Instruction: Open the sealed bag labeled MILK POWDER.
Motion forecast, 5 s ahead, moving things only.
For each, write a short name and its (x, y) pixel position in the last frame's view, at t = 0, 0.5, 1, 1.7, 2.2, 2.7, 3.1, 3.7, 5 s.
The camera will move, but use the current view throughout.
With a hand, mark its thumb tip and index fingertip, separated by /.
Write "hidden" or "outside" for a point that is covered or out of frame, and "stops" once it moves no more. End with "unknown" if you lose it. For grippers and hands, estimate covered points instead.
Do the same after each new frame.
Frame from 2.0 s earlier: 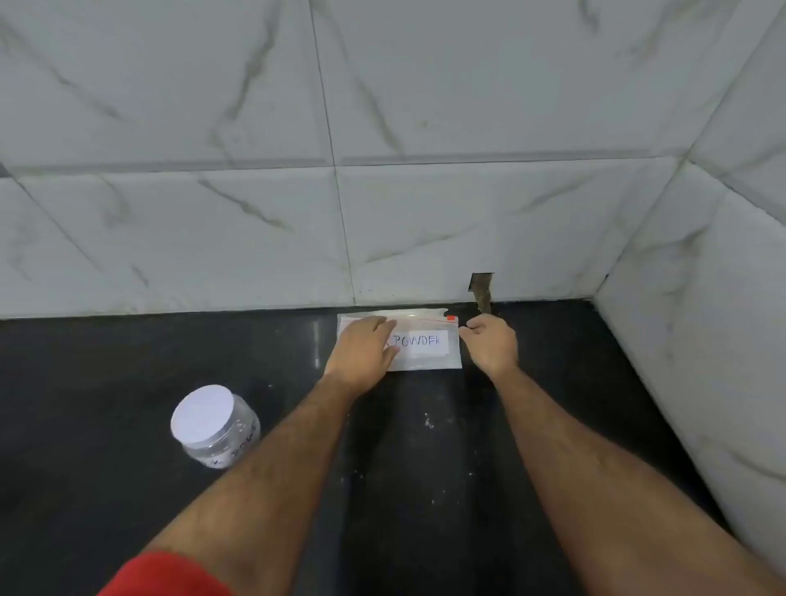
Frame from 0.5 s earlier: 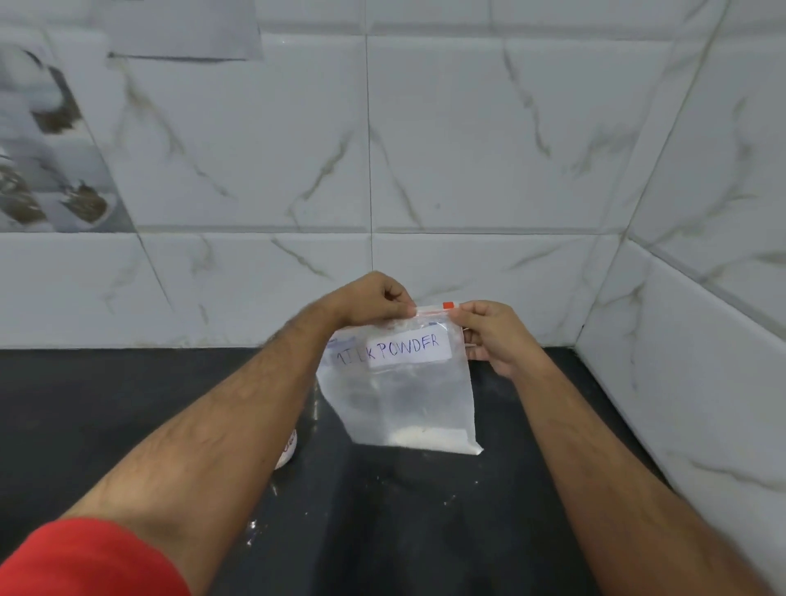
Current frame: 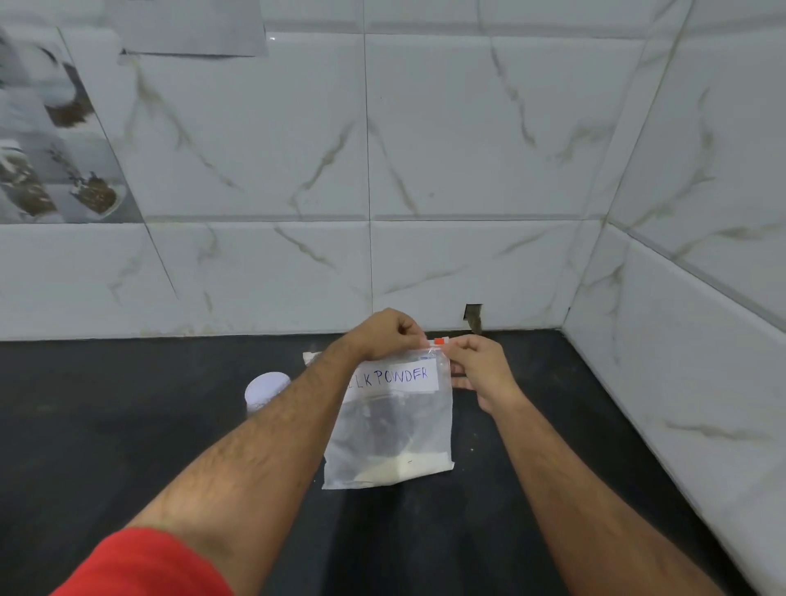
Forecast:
clear zip bag labeled MILK POWDER: (391, 415) (394, 416) (392, 415) (387, 407) (388, 407) (399, 402) (402, 400) (419, 375) (424, 388)
left hand: (426, 343)/(422, 348) (440, 342)/(435, 348) (434, 345)/(432, 349) (397, 338)/(394, 342) (394, 342)/(390, 346) (348, 340)/(347, 343) (339, 338)/(336, 342) (357, 299)/(343, 316) (395, 334)/(401, 338)
right hand: (441, 347)/(440, 349) (446, 347)/(443, 350) (447, 347)/(442, 350) (459, 340)/(454, 345) (419, 340)/(421, 347) (436, 340)/(436, 348) (438, 342)/(441, 349) (437, 333)/(434, 342) (422, 337)/(441, 345)

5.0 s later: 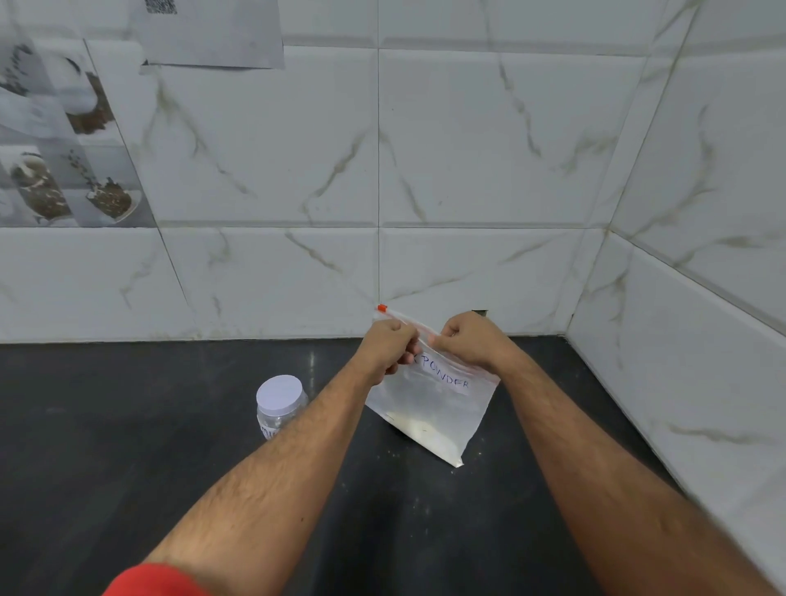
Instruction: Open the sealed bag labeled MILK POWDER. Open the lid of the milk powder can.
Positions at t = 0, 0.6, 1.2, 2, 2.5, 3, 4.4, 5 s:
clear zip bag labeled MILK POWDER: (432, 392) (449, 368) (463, 372) (473, 365) stops
small clear labeled jar: (280, 419) (280, 419) (280, 419) (280, 419) (273, 420) (281, 416) (298, 436) (315, 442)
round white jar lid: (279, 393) (279, 393) (279, 393) (274, 392) (271, 391) (274, 381) (294, 396) (311, 402)
left hand: (406, 337)/(412, 341) (404, 314)/(395, 315) (446, 316)/(428, 328) (326, 343)/(318, 343) (275, 425)/(256, 381) (289, 391)/(277, 390) (294, 385)/(300, 378) (304, 406)/(301, 385)
right hand: (433, 341)/(452, 348) (510, 337)/(503, 339) (484, 327)/(497, 341) (379, 320)/(381, 316) (300, 438)/(300, 401) (277, 428)/(303, 386) (292, 443)/(310, 408) (307, 453)/(340, 405)

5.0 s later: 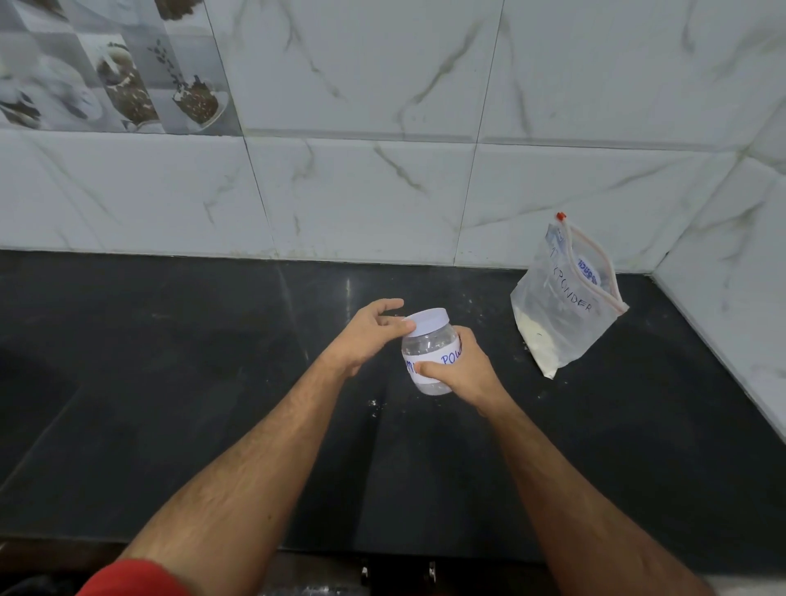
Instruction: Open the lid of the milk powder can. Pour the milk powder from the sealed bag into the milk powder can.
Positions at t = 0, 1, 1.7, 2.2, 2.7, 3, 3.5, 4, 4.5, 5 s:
small clear labeled jar: (432, 359) (424, 362) (421, 360) (415, 367) (413, 373) (402, 361) (397, 357) (403, 350) stops
round white jar lid: (426, 322) (417, 321) (399, 333) (341, 363) (333, 374) stops
left hand: (415, 326)/(404, 306) (439, 326)/(427, 306) (425, 316)/(411, 327) (328, 376)/(329, 371) (317, 380)/(311, 382) (356, 368)/(362, 350) (367, 368)/(371, 343) (470, 271)/(473, 260) (583, 245)/(556, 240) (533, 260)/(543, 257)
right hand: (416, 369)/(441, 328) (407, 378)/(433, 332) (404, 387)/(433, 342) (399, 392)/(427, 351) (397, 397)/(426, 359) (386, 386)/(415, 349) (389, 387)/(424, 336) (549, 241)/(546, 240) (600, 243)/(608, 262) (620, 255)/(607, 258)

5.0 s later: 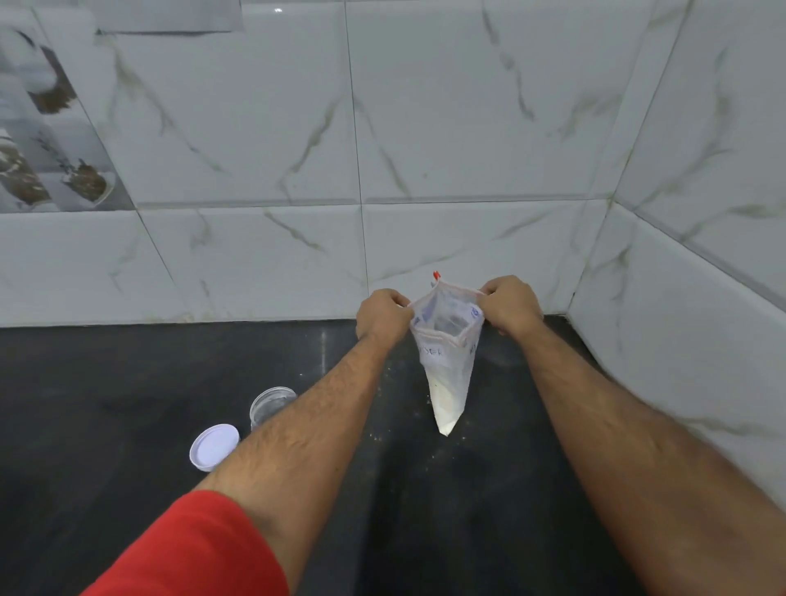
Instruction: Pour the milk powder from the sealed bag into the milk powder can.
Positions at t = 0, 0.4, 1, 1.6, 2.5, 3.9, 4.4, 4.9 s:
clear zip bag labeled MILK POWDER: (447, 351) (444, 342) (430, 381) (422, 390) (435, 383) (385, 336) (374, 328) (362, 336)
left hand: (402, 315)/(411, 311) (381, 321)/(385, 308) (386, 359)/(395, 363) (413, 404)/(362, 330) (403, 358)/(395, 374) (327, 320)/(327, 313) (313, 315)/(313, 318) (341, 266)/(334, 279)
right hand: (486, 305)/(476, 309) (471, 283)/(458, 283) (446, 311)/(437, 313) (423, 325)/(420, 339) (460, 302)/(461, 318) (435, 300)/(445, 314) (435, 296)/(434, 303) (423, 335)/(417, 348)

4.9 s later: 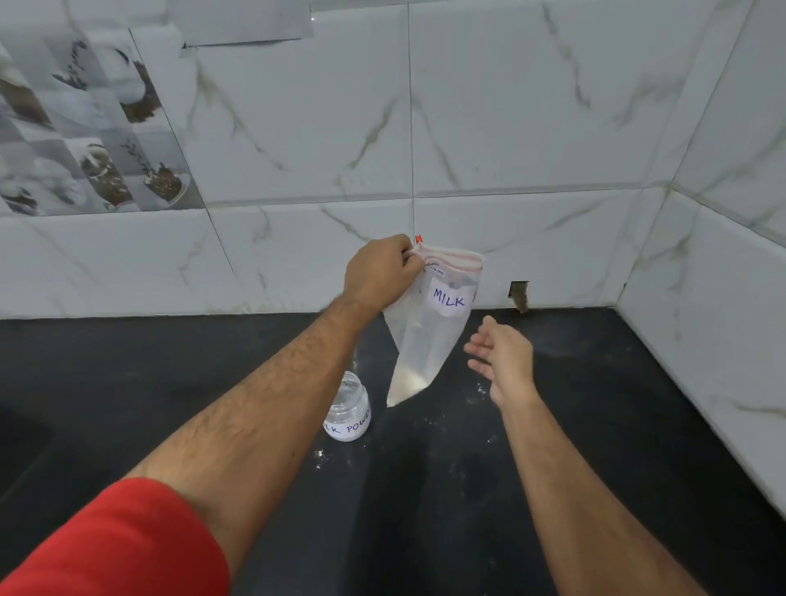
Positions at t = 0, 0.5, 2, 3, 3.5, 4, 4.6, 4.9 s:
clear zip bag labeled MILK POWDER: (430, 320) (421, 285) (377, 332) (362, 339) (356, 341) (334, 336) (320, 337) (330, 334)
left hand: (409, 255)/(402, 266) (397, 234)/(385, 244) (331, 363)/(325, 380) (325, 380)/(321, 393) (326, 383)/(320, 397) (325, 384)/(325, 391) (317, 384)/(320, 381) (320, 384)/(321, 376)
right hand: (483, 321)/(477, 333) (461, 336)/(397, 333) (427, 290)/(422, 286) (457, 288)/(418, 287) (370, 296)/(384, 302) (356, 297)/(349, 289) (332, 297)/(334, 289) (379, 311)/(356, 315)

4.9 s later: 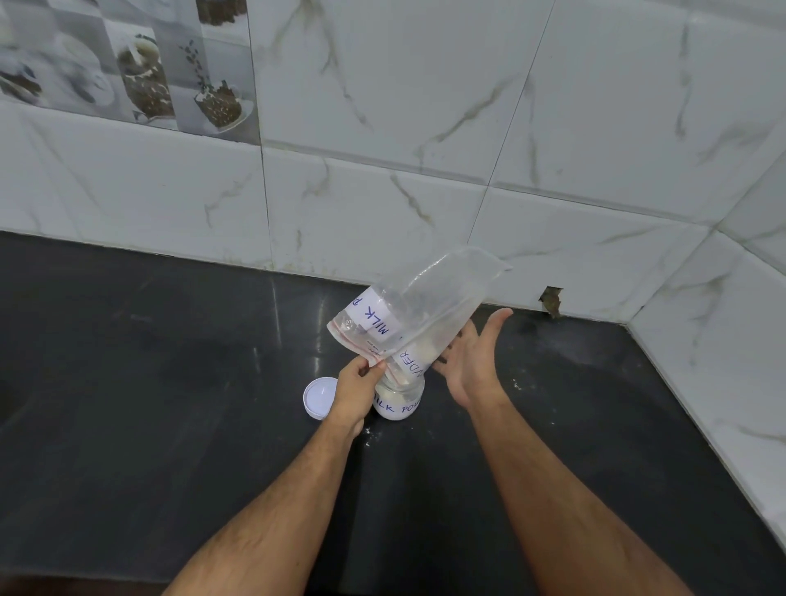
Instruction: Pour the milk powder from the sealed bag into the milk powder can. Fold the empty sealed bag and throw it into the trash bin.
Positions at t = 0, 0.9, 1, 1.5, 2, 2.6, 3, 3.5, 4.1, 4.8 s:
clear zip bag labeled MILK POWDER: (415, 313) (414, 314) (408, 317) (395, 319) (398, 316) (413, 307) (418, 303) (442, 306) (469, 314) (490, 329)
left hand: (384, 362)/(388, 354) (386, 360)/(391, 359) (387, 361)/(390, 355) (388, 362)/(393, 367) (397, 364)/(392, 343) (410, 370)/(401, 341) (414, 365)/(389, 344) (415, 374)/(391, 335) (402, 314)/(390, 284) (460, 260)/(464, 267)
right hand: (506, 303)/(445, 299) (430, 316)/(423, 314) (434, 310)/(420, 326) (416, 316)/(421, 324) (424, 309)/(426, 315) (437, 304)/(437, 316) (443, 302)/(442, 300) (465, 307)/(469, 300) (480, 339)/(483, 331) (566, 302)/(564, 300)

